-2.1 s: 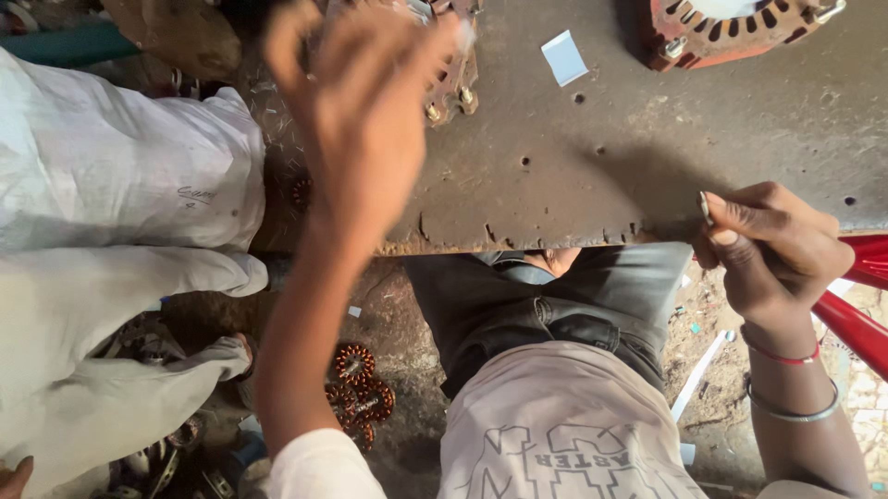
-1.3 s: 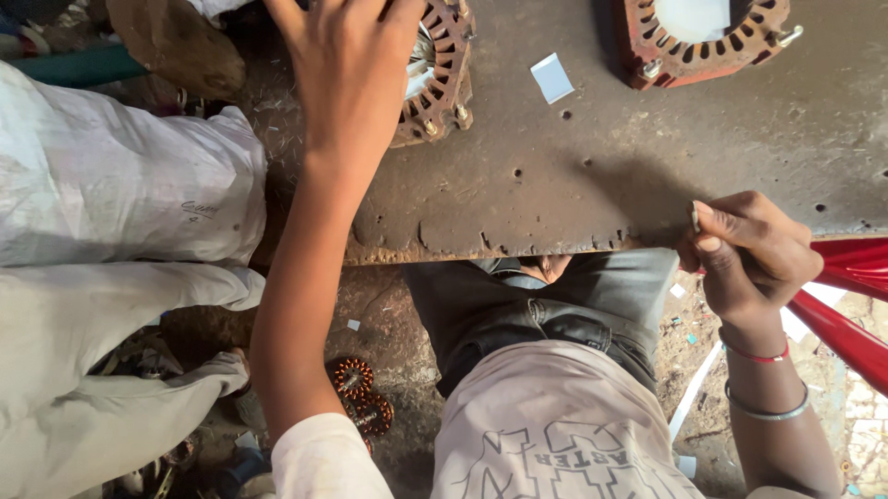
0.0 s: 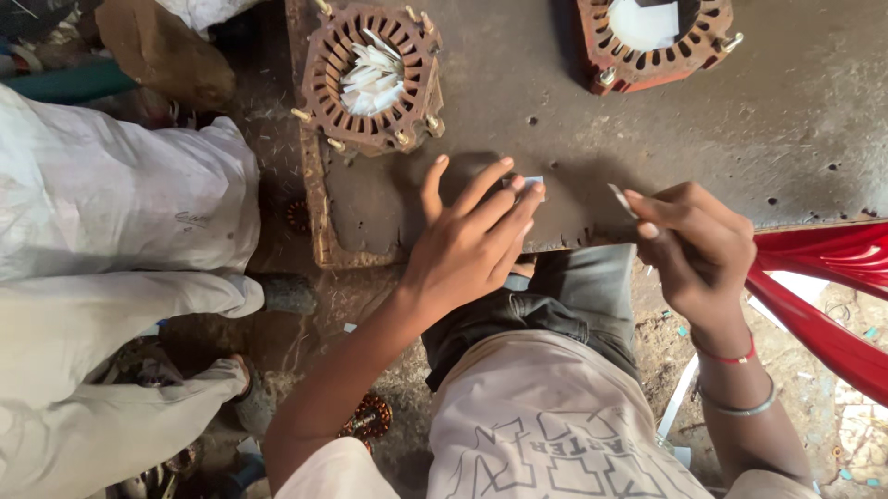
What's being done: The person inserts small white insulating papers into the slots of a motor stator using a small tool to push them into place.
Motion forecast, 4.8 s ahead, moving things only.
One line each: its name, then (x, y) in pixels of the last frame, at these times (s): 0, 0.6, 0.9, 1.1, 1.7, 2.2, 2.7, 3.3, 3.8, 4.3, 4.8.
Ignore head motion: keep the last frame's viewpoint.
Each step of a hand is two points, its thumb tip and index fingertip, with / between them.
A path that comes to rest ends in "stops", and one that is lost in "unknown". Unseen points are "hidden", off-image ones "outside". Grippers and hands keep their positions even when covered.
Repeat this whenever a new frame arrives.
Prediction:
thin metal tool: (623, 201) (548, 212) (556, 247) (619, 225) (561, 203) (561, 205) (555, 209) (649, 205) (656, 211) (669, 208) (667, 211)
small white insulating paper: (530, 187) (528, 196) (526, 200) (526, 203) (532, 200) (529, 207) (531, 207) (461, 138) (379, 57) stops
left hand: (530, 223)/(541, 189) (529, 240)/(535, 194) (533, 231)/(535, 203) (512, 226)/(531, 211) (533, 245)/(547, 211) (529, 245)/(541, 215) (530, 239)/(537, 196) (453, 178)/(456, 172) (344, 51)/(368, 8) (674, 7)/outside outside
right hand: (643, 220)/(628, 199) (598, 245)/(562, 208) (629, 261)/(578, 235) (648, 243)/(626, 214) (630, 254)/(573, 199) (628, 254)/(574, 205) (604, 246)/(571, 211) (661, 218)/(653, 202) (664, 224)/(658, 208) (676, 223)/(667, 207) (674, 222)/(665, 208)

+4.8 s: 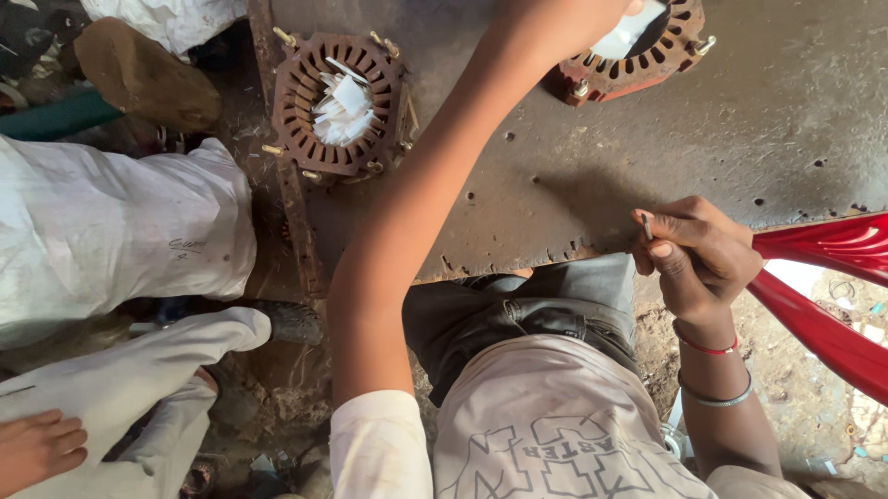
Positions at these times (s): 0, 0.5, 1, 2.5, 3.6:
thin metal tool: (648, 226) (647, 227) (637, 222) (638, 205) (662, 182)
small white insulating paper: hidden (519, 100) (504, 178) (533, 225) (531, 220)
left hand: (633, 0)/outside (520, 89)/(519, 69) (503, 228)/(512, 189) (508, 248)/(517, 222) (529, 243)/(521, 213)
right hand: (654, 238)/(646, 223) (652, 239)/(644, 221) (635, 234)/(628, 221) (651, 230)/(645, 203) (663, 216)/(667, 184)

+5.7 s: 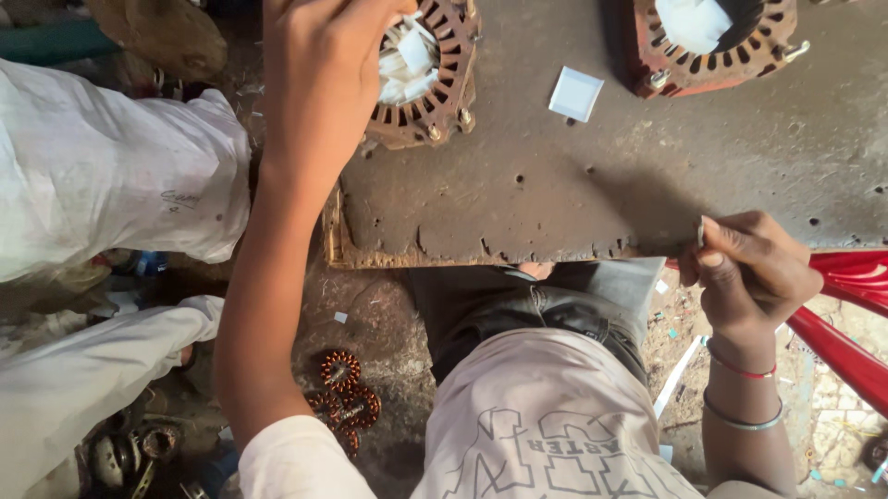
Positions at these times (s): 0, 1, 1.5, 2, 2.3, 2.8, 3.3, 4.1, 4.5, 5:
thin metal tool: (701, 231) (702, 236) (658, 244) (578, 224) (577, 197) (561, 280) (580, 206) (569, 252) (669, 221) (676, 228)
small white insulating paper: (574, 94) (574, 94) (558, 177) (551, 208) (550, 203) (549, 199) (546, 215) (550, 216) hidden hidden
left hand: (368, 14)/(399, 10) (406, 51)/(431, 8) (552, 234)/(560, 195) (539, 262)/(558, 231) (540, 243)/(561, 214) (542, 233)/(555, 210) (541, 257)/(560, 230) (544, 261)/(555, 220) (378, 31)/(416, 3) (389, 13)/outside
right hand: (702, 241)/(700, 214) (706, 253)/(703, 224) (679, 259)/(670, 236) (641, 283)/(591, 219) (625, 268)/(590, 198) (614, 301)/(578, 277) (643, 263)/(596, 212) (655, 257)/(597, 241) (679, 236)/(680, 216) (678, 242)/(685, 218)

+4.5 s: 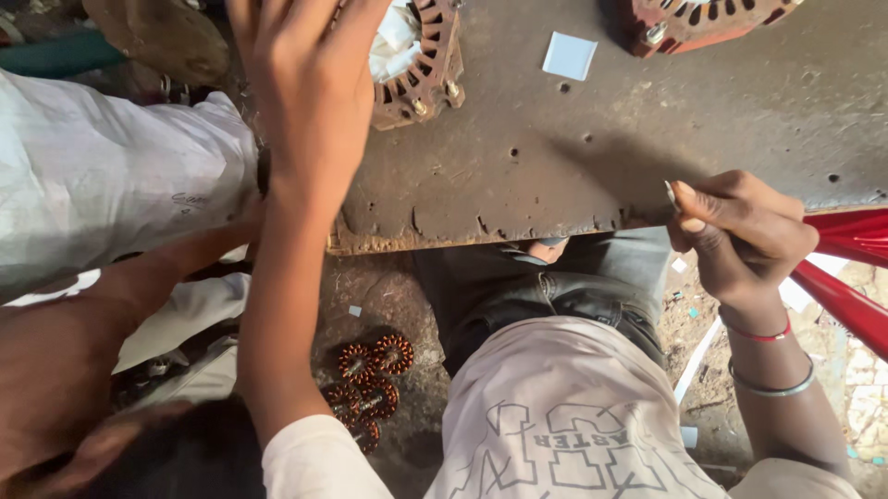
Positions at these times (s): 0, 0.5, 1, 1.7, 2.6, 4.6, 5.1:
thin metal tool: (672, 195) (679, 202) (667, 192) (582, 207) (573, 188) (684, 211) (692, 216)
small white insulating paper: (569, 55) (569, 55) (560, 135) (547, 187) (539, 187) hidden hidden
left hand: (360, 17)/outside outside (557, 185)/(569, 143) (544, 241)/(566, 192) (532, 235)/(555, 202) unknown
right hand: (683, 211)/(682, 189) (682, 217)/(687, 192) (681, 217)/(673, 192) (637, 234)/(597, 208) (648, 242)/(593, 194) (685, 232)/(685, 202) (692, 239)/(694, 207)

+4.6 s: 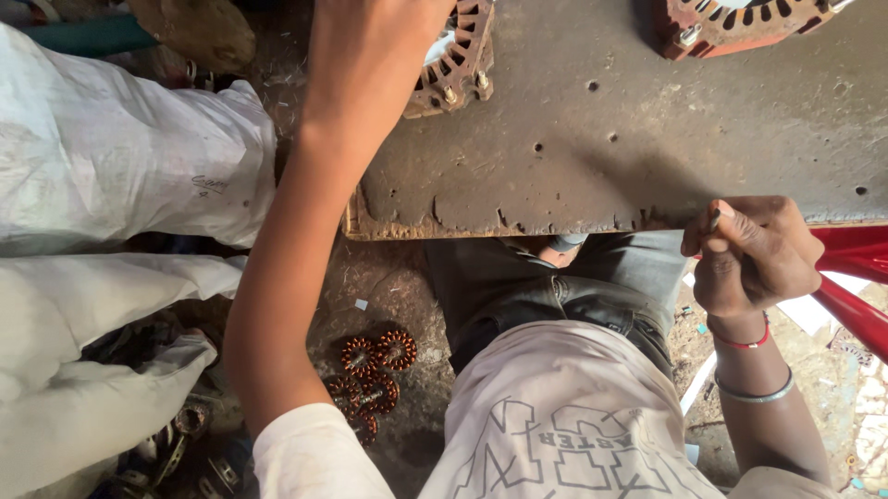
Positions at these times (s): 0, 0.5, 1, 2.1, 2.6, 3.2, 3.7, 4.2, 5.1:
thin metal tool: (715, 218) (723, 222) (720, 228) (610, 210) (606, 275) (592, 213) (588, 212) (595, 201) (718, 196)
right hand: (715, 238)/(717, 208) (722, 245)/(725, 213) (720, 237)/(721, 207) (662, 239)/(627, 209) (670, 306)/(627, 272) (672, 263)/(614, 210) (666, 270)/(613, 208) (650, 246)/(614, 202) (722, 213)/(720, 194)

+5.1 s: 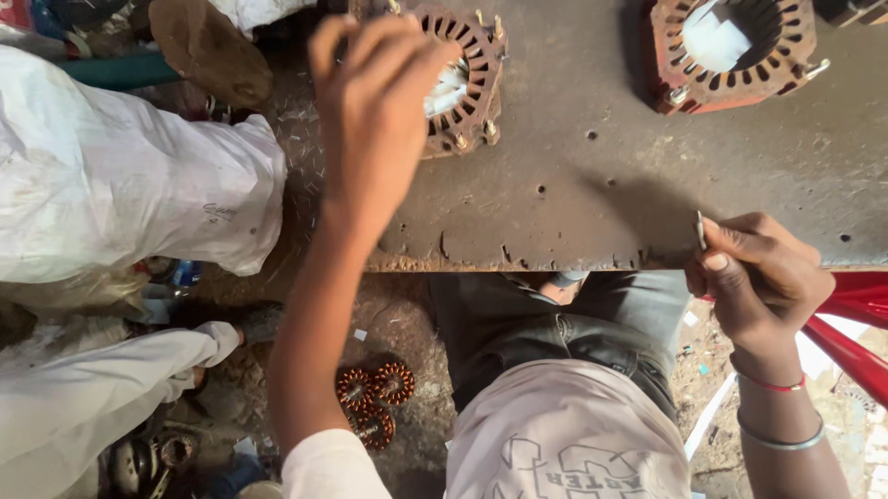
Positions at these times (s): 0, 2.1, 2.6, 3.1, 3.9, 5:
thin metal tool: (701, 230) (724, 239) (721, 241) (637, 229) (592, 250) (589, 242)
small white insulating paper: hidden hidden hidden (562, 210) (564, 224) (567, 229)
right hand: (706, 246)/(702, 229) (718, 246)/(708, 221) (715, 260)/(709, 233) (673, 257)/(658, 228) (648, 277)/(605, 241) (662, 297)/(607, 239)

